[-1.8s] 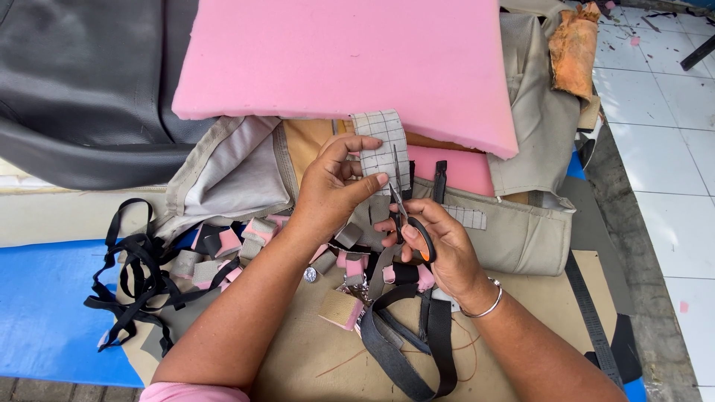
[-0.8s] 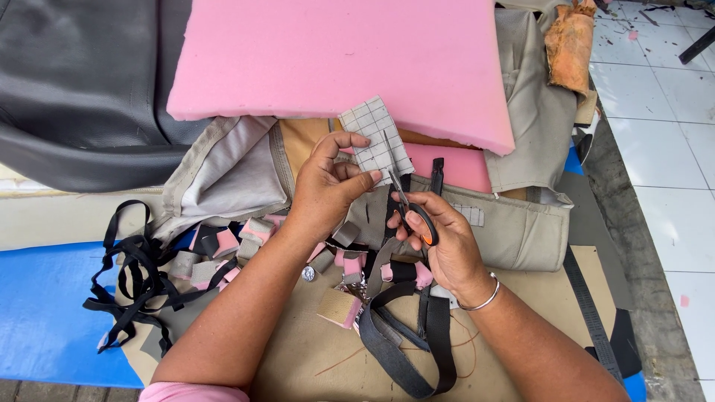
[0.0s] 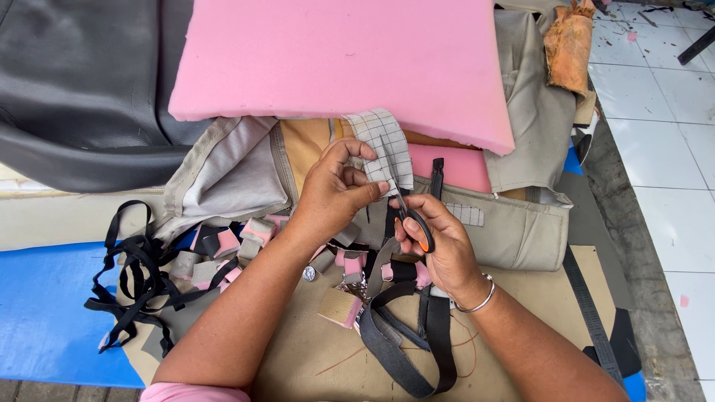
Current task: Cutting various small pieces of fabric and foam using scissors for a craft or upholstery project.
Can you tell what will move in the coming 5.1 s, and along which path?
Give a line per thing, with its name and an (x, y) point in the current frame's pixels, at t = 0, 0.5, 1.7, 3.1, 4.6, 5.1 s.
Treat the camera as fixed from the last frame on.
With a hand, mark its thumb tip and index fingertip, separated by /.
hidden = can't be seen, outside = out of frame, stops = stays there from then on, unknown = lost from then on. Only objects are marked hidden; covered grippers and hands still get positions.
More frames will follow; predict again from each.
scissors with black and orange handles: (403, 208) (403, 209) (401, 204) (395, 218) (431, 181) (407, 195)
grey grid-marked fabric piece: (382, 147) (388, 157) (383, 148) (368, 143) (402, 177) (376, 162)
left hand: (382, 185)/(370, 161) (385, 190)/(373, 166) (370, 171)/(364, 131) (346, 148)/(346, 118) (403, 199)/(408, 177) (384, 175)/(393, 167)
right hand: (407, 219)/(396, 203) (407, 219)/(394, 204) (409, 217)/(399, 198) (395, 232)/(385, 208) (415, 198)/(420, 180) (394, 212)/(399, 192)

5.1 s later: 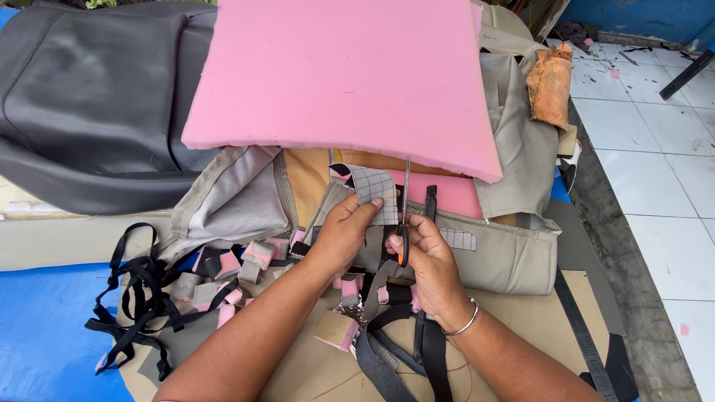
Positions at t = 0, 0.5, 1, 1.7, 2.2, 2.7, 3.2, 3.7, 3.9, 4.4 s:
scissors with black and orange handles: (403, 221) (399, 227) (389, 237) (393, 234) (394, 233) stops
grey grid-marked fabric piece: (374, 190) (359, 157) (354, 157) (370, 161) (372, 162) (374, 162) (380, 167) (386, 171) stops
left hand: (381, 202)/(390, 195) (351, 184)/(323, 133) (353, 186)/(352, 149) (375, 202)/(368, 173) (379, 204)/(369, 176) (379, 203)/(369, 172) (381, 211)/(372, 184) (389, 216)/(381, 191) (389, 218)/(383, 194) (386, 205)/(380, 185)
right hand: (391, 237)/(396, 218) (386, 244)/(390, 221) (389, 247)/(383, 234) (393, 241)/(386, 230) (395, 241)/(387, 230) (396, 241)/(388, 231) (396, 239)/(388, 230) stops

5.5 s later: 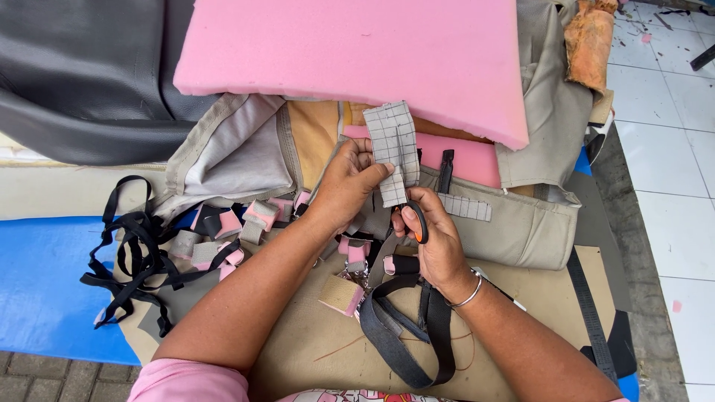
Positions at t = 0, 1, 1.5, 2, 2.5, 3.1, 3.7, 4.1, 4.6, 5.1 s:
grey grid-marked fabric piece: (392, 145) (389, 159) (389, 151) (396, 158) (401, 161) (399, 157) (401, 163) (404, 164) (407, 166) (396, 172)
left hand: (395, 167)/(383, 150) (387, 153)/(384, 163) (379, 152)/(389, 152) (395, 163)/(399, 170) (398, 168)/(400, 180) (398, 169)/(400, 181) (394, 161)/(389, 176) (397, 158)/(395, 176) (403, 162)/(402, 179) (390, 158)/(386, 177)

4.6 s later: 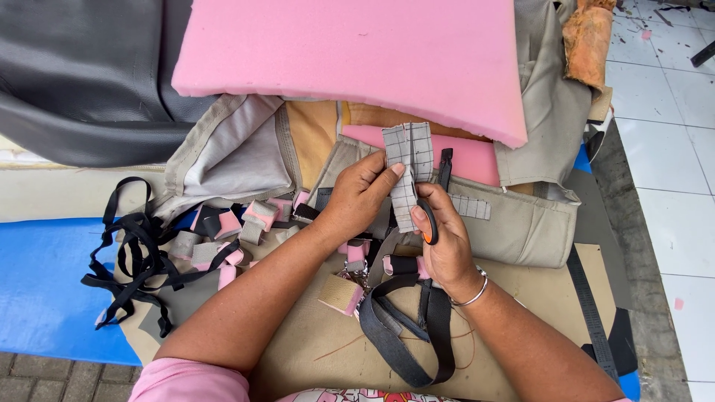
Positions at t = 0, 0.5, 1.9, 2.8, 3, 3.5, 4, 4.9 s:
scissors with black and orange handles: (418, 198) (407, 201) (414, 195) (439, 175) (433, 186) (396, 216) (405, 208) (419, 193)
grey grid-marked fabric piece: (404, 165) (394, 172) (403, 179) (391, 176) (390, 177) (380, 189) (362, 192) (374, 188)
left hand: (400, 162)/(400, 178) (387, 157)/(384, 176) (398, 167)/(392, 185) (399, 163)/(408, 163) (395, 158)/(405, 155) (389, 188)/(390, 187) (368, 187)/(371, 175) (374, 177)/(383, 171)
right hand: (415, 208)/(410, 192) (401, 208)/(396, 192) (411, 203)/(408, 190) (430, 187)/(429, 170) (423, 198)/(427, 176) (391, 231)/(398, 209) (397, 224)/(407, 201) (412, 216)/(424, 192)

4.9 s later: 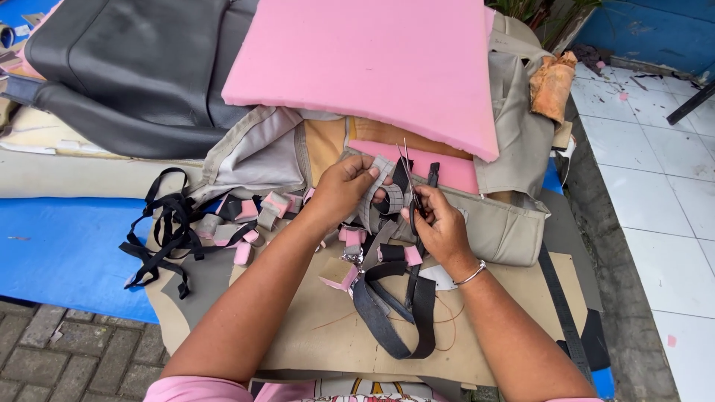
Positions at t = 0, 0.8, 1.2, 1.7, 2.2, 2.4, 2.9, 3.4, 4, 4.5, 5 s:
scissors with black and orange handles: (411, 191) (404, 208) (402, 211) (401, 211) (399, 211) (398, 213) (398, 212) (414, 206) (410, 205) (414, 199) (408, 195)
grey grid-marked fabric piece: (374, 182) (374, 180) (377, 185) (378, 186) (379, 189) (382, 191) (385, 196) (391, 195) (393, 194) (388, 183) (389, 189)
left hand: (375, 171)/(383, 170) (375, 175)/(379, 172) (383, 184)/(385, 187) (384, 186)/(387, 188) (383, 186)/(385, 189) (386, 191)/(387, 196) (389, 198)/(390, 202) (387, 191)/(392, 190) (392, 190)/(377, 165) (395, 193)/(374, 162) (412, 197)/(413, 189)
right hand: (405, 209)/(416, 191) (399, 224)/(405, 207) (397, 228)/(404, 209) (395, 228)/(403, 210) (395, 224)/(401, 208) (393, 225)/(400, 209) (395, 229)/(401, 212) (406, 218)/(413, 201) (406, 220)/(402, 204) (413, 215)/(407, 203) (408, 211)/(402, 201)

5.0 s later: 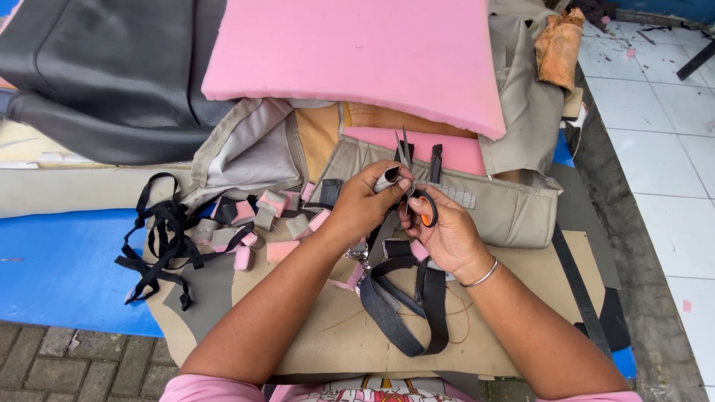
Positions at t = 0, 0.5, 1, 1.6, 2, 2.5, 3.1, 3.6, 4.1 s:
scissors with black and orange handles: (410, 185) (423, 166) (416, 157) (437, 165) (417, 160) (423, 169) (423, 169) (423, 169) (438, 175)
grey grid-marked fabric piece: (389, 179) (374, 129) (364, 115) (343, 115) (346, 101) (315, 152) (335, 189) (355, 152) (368, 146)
long dark grey strap: (389, 324) (389, 324) (389, 324) (389, 324) (389, 324) (389, 324) (440, 158) (388, 160) (391, 184)
left hand: (414, 186)/(415, 177) (385, 133)/(374, 122) (383, 113)/(370, 103) (363, 115)/(359, 107) (353, 115)/(335, 111) (319, 152)/(322, 143) (338, 190)/(342, 187) (358, 161)/(357, 138) (366, 174)/(360, 126)
right hand: (411, 200)/(404, 190) (417, 180)/(412, 168) (404, 177)/(402, 157) (453, 183)/(451, 178) (417, 189)/(416, 169) (389, 188)/(373, 155) (475, 129)/(473, 126) (417, 133)/(411, 112) (449, 196)/(454, 168)

